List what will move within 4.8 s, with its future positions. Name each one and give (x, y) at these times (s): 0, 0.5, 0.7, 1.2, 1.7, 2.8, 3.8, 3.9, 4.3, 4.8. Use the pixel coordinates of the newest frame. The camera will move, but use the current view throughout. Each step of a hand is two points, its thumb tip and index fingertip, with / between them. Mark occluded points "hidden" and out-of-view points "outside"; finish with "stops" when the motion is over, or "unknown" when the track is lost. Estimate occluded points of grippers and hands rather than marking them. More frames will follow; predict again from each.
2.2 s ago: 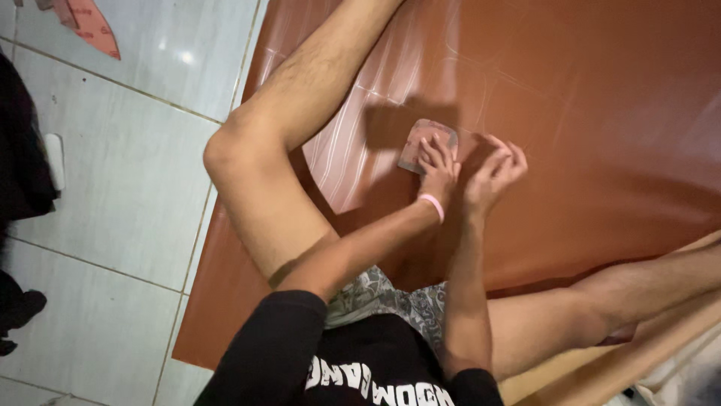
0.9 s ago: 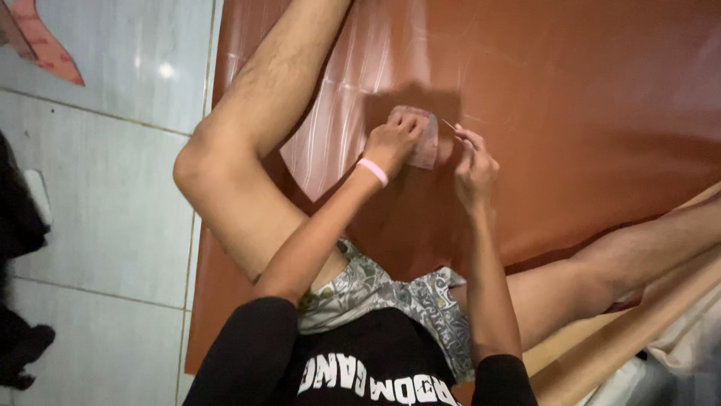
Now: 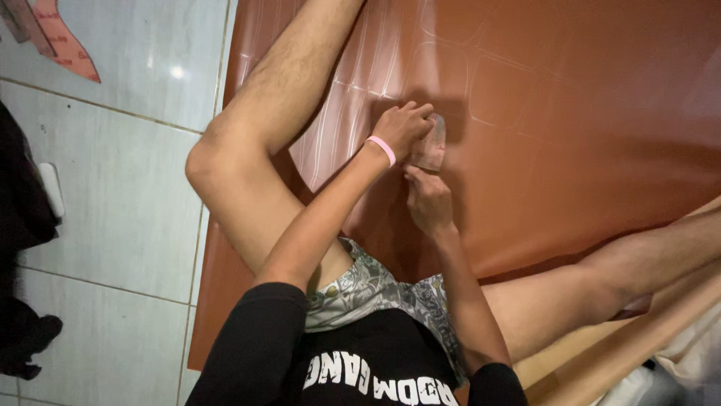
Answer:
pink pattern template with grey edges: (425, 141) (424, 142) (426, 142) (443, 147) (476, 162) (475, 153) (468, 150) (468, 150) (473, 150) (478, 155)
thin marking pen: (410, 170) (414, 172) (464, 172) (501, 187) hidden hidden (473, 115) (475, 116) (528, 142) (475, 193)
left hand: (417, 133)/(423, 130) (417, 132)/(427, 125) (425, 147)/(453, 135) (443, 147)/(431, 132) (436, 174)/(448, 144) (450, 170)/(456, 140) (457, 166)/(476, 147) (461, 171)/(486, 151) (486, 164)/(489, 148) (467, 155)/(481, 150)
right hand: (415, 176)/(407, 166) (424, 179)/(415, 169) (477, 191)/(464, 179) (499, 195)/(508, 189) (463, 190)/(499, 173) (464, 185)/(501, 166) (478, 134)/(472, 116) (479, 135)/(475, 115) (545, 150)/(537, 142) (489, 206)/(479, 192)

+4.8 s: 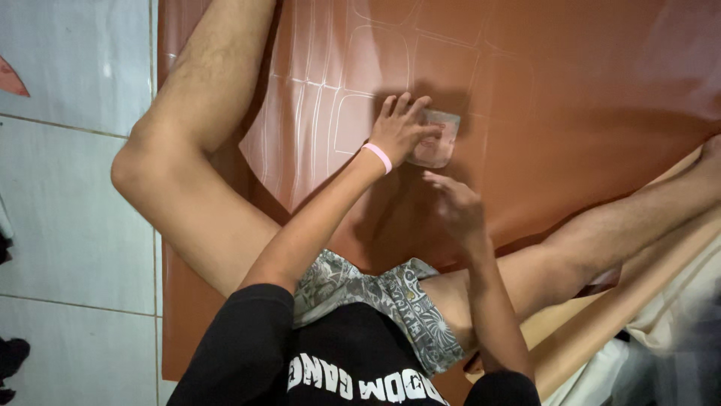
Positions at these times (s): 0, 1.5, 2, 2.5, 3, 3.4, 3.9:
pink pattern template with grey edges: (434, 138) (483, 154) stops
thin marking pen: (428, 176) hidden hidden hidden hidden hidden (515, 156)
left hand: (423, 138)/(436, 132) (438, 158)/(454, 140) (438, 162)/(456, 142) (468, 162)/(470, 142) (460, 163)/(476, 141) (467, 166)/(478, 150) (485, 171)/(491, 154)
right hand: (443, 189)/(431, 175) (466, 182)/(511, 158) (464, 179)/(511, 156) (471, 181)/(514, 160) (486, 173)/(472, 162) (479, 157)/(471, 148) (529, 167)/(521, 155)

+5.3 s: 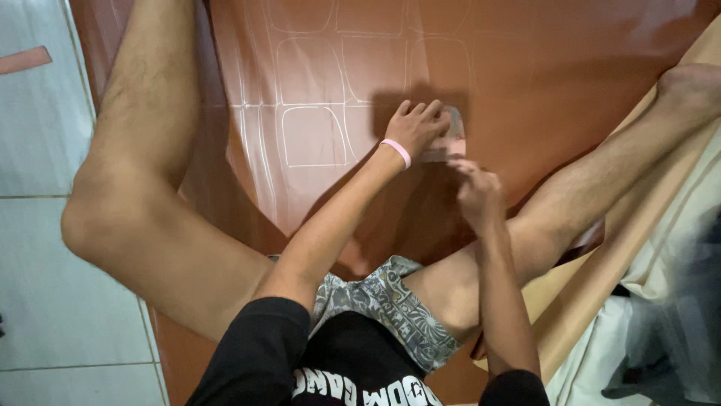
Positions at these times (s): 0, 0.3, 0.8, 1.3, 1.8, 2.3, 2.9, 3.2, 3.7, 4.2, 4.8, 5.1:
pink pattern template with grey edges: (442, 134) (442, 135) (430, 126) (490, 134) (490, 129) (491, 129) (490, 127) (490, 127) (480, 128) (491, 126) (497, 128) (489, 122)
thin marking pen: (454, 161) (486, 147) (536, 143) hidden hidden hidden hidden hidden hidden (541, 106) (499, 162) (541, 148)
left hand: (442, 144)/(442, 120) (440, 143)/(474, 123) (424, 143)/(454, 105) (477, 162)/(470, 130) (446, 149)/(456, 122) (447, 147)/(464, 123) (497, 144)/(510, 122) (500, 162)/(504, 141) (507, 165)/(502, 149) (506, 141)/(513, 122) (481, 132)/(500, 118) (476, 130)/(480, 108)
right hand: (469, 173)/(456, 162) (510, 158)/(499, 151) (578, 137)/(561, 139) (502, 158)/(532, 144) (489, 155)/(520, 133) (490, 155)/(519, 133) (547, 133)/(551, 124) (494, 155)/(486, 149) (489, 109)/(483, 93) (558, 108)/(548, 105) (511, 166)/(501, 158) (554, 153)/(545, 147)

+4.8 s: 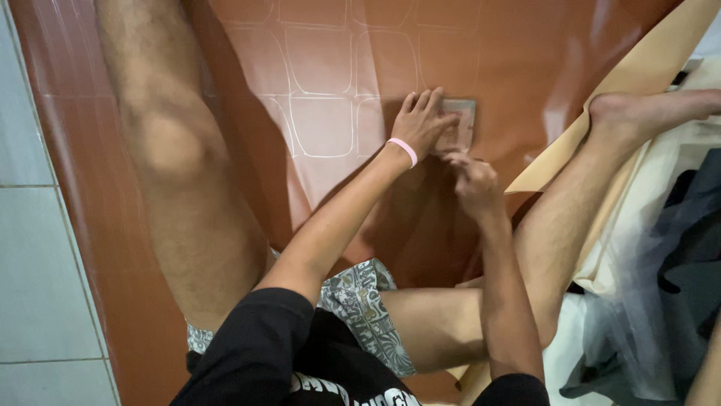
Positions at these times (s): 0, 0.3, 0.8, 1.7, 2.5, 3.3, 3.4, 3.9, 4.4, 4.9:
pink pattern template with grey edges: (452, 125) (444, 119) (304, 182) (288, 177) (287, 176) (299, 169) (300, 170) (299, 173) (297, 179) (301, 181)
thin marking pen: (449, 159) (487, 144) hidden hidden hidden hidden hidden (255, 162) (309, 223) (315, 213)
left hand: (436, 130)/(455, 115) (431, 127)/(435, 105) (302, 272)/(277, 242) (198, 254)/(176, 247) (94, 247)/(76, 237) (325, 187)/(317, 165) (323, 187)/(313, 160) (323, 190)/(318, 169) (293, 182)/(298, 163) (298, 179)/(312, 167)
right hand: (462, 162)/(451, 154) (499, 149)/(492, 143) (338, 210)/(349, 165) (306, 205)/(314, 172) (301, 203)/(315, 173) (289, 184)/(279, 180) (281, 196)/(271, 196) (265, 170)/(256, 160) (321, 231)/(306, 219) (327, 225)/(315, 215)

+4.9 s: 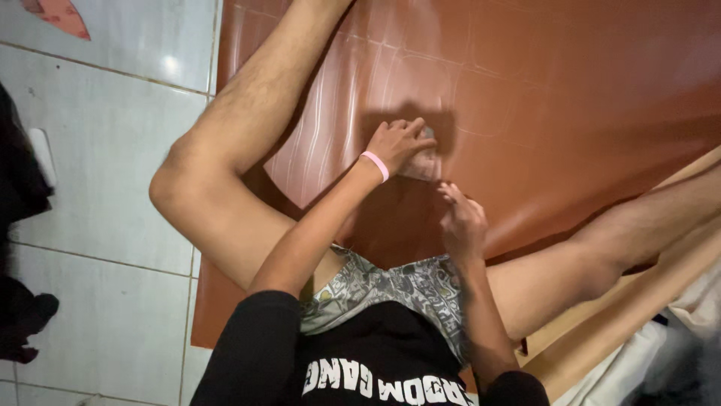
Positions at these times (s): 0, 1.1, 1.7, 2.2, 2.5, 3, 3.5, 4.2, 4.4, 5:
pink pattern template with grey edges: (417, 153) (468, 163) (466, 162) (468, 162) (470, 160) (467, 159) (457, 158) (464, 162) (466, 164) (443, 148)
thin marking pen: (443, 186) hidden hidden hidden hidden hidden (459, 129) (489, 197) (458, 198) (536, 170)
left hand: (415, 151)/(433, 143) (424, 172)/(434, 150) (424, 173)/(439, 156) (430, 175)/(437, 156) (469, 168)/(472, 145) (458, 182)/(469, 161) (450, 177)/(463, 166) (463, 173)/(472, 156) (454, 164)/(468, 151) (442, 160)/(425, 122)
right hand: (451, 201)/(443, 188) (461, 191)/(498, 168) (461, 190)/(496, 167) (461, 189)/(496, 166) (485, 182)/(518, 171) (470, 188)/(456, 176) (467, 147)/(462, 127) (497, 209)/(490, 195) (472, 211)/(462, 197) (555, 185)/(545, 177)

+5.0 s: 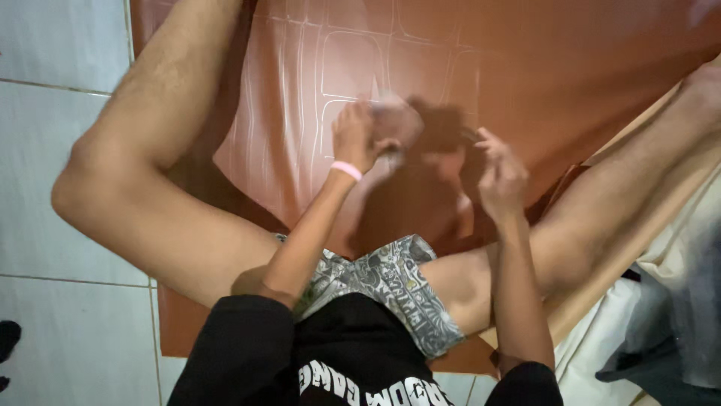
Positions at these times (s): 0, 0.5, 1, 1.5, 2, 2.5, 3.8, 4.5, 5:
pink pattern template with grey edges: (392, 126) (469, 151) (464, 147) (461, 145) (462, 145) (463, 142) (468, 149) (486, 136) (514, 155)
thin marking pen: (475, 134) hidden hidden hidden hidden hidden (469, 182) (539, 166) hidden
left hand: (393, 139)/(369, 102) (454, 196)/(443, 171) (416, 153)/(437, 138) (415, 153)/(437, 138) (438, 155)/(442, 134) (444, 153)/(457, 129) (463, 148)/(479, 135) (474, 132)/(451, 128) (478, 173)/(493, 144)
right hand: (496, 147)/(485, 140) (473, 174)/(513, 147) (466, 175)/(493, 141) (464, 175)/(489, 139) (465, 174)/(491, 140) (466, 160)/(457, 153) (478, 190)/(468, 180) (517, 171)/(539, 164) (504, 179)/(539, 157)

